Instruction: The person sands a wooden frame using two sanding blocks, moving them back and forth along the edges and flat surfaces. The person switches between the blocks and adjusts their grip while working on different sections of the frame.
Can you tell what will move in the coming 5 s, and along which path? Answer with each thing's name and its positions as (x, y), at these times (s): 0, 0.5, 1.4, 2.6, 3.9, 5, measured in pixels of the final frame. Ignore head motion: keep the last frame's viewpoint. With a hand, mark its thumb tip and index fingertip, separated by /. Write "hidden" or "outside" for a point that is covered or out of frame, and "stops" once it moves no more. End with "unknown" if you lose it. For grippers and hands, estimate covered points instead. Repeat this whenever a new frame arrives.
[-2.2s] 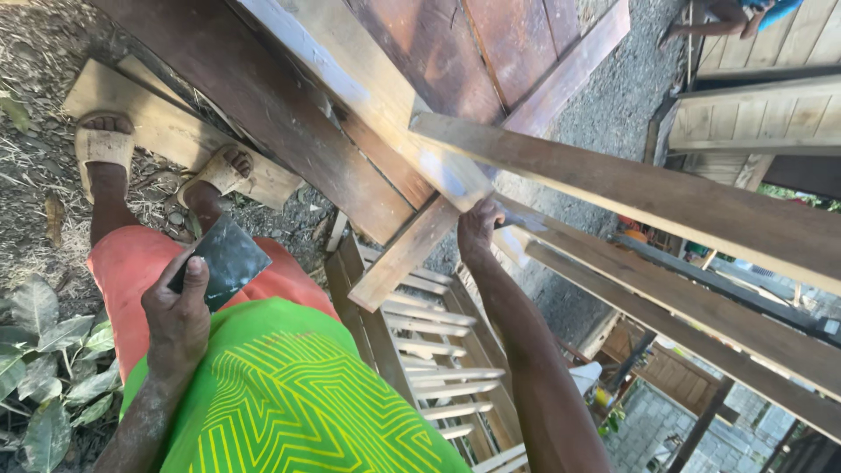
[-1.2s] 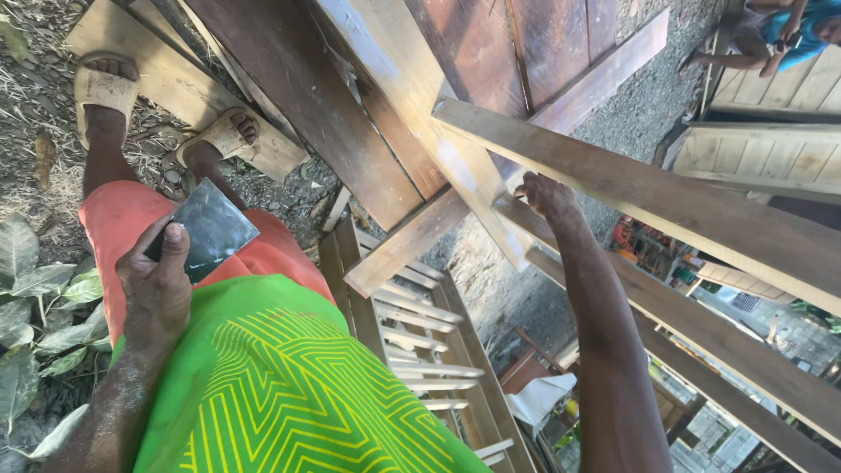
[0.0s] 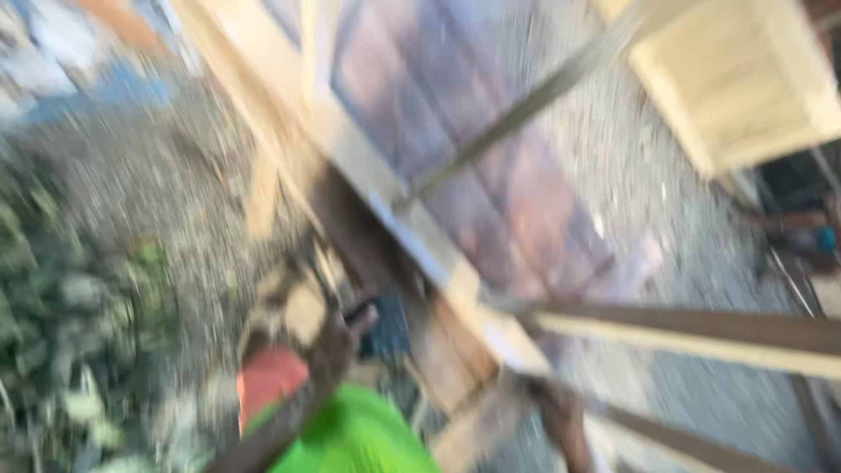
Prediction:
dark metal scraper smeared with putty: (381, 328) (359, 366) (314, 432) (318, 455) (149, 335) hidden
gray metal scraper with black grip: (502, 355) (395, 426) hidden (432, 392) (293, 341) outside
left hand: (370, 316)/(366, 297) (354, 346)/(370, 322) (307, 398)/(339, 363) (321, 407)/(344, 378) (120, 306)/(177, 274) unknown
right hand: (543, 278)/(541, 262) (396, 409)/(409, 390) (378, 394)/(364, 369) (447, 333)/(434, 359) (323, 310)/(313, 307) outside

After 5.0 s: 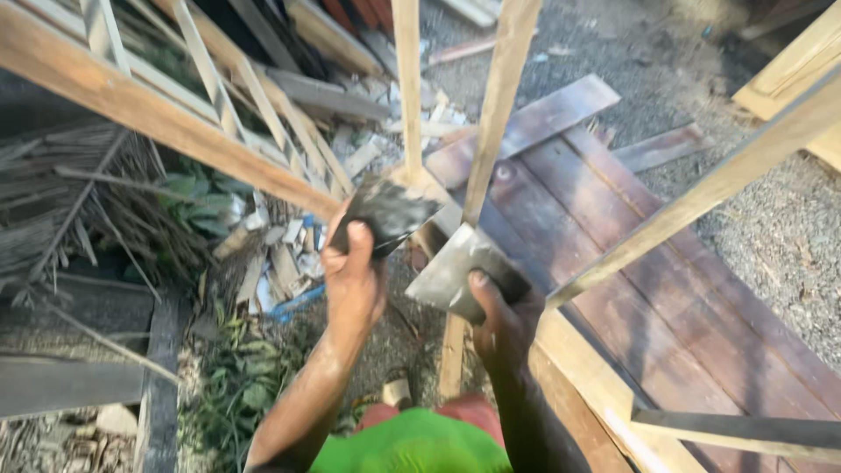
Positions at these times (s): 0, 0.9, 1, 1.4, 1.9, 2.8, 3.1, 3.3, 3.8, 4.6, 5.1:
dark metal scraper smeared with putty: (386, 217) (361, 141) (367, 123) (416, 64) (456, 44) (459, 36) (462, 39) (465, 46) (436, 153) (476, 348) outside
gray metal scraper with black grip: (465, 276) (530, 41) outside outside outside outside outside outside (573, 133) (510, 381) outside
left hand: (356, 233)/(364, 198) (337, 118)/(349, 117) (339, 99)/(352, 102) (402, 36)/(426, 30) (449, 8)/(460, 31) (448, 1)/(462, 16) (449, 8)/(462, 20) (453, 14)/(470, 23) (422, 141)/(435, 124) (480, 333)/(488, 341) (568, 468)/outside
right hand: (477, 281)/(479, 263) (517, 49)/(519, 29) outside outside outside outside outside outside (568, 145)/(582, 135) (479, 407)/(497, 379) outside

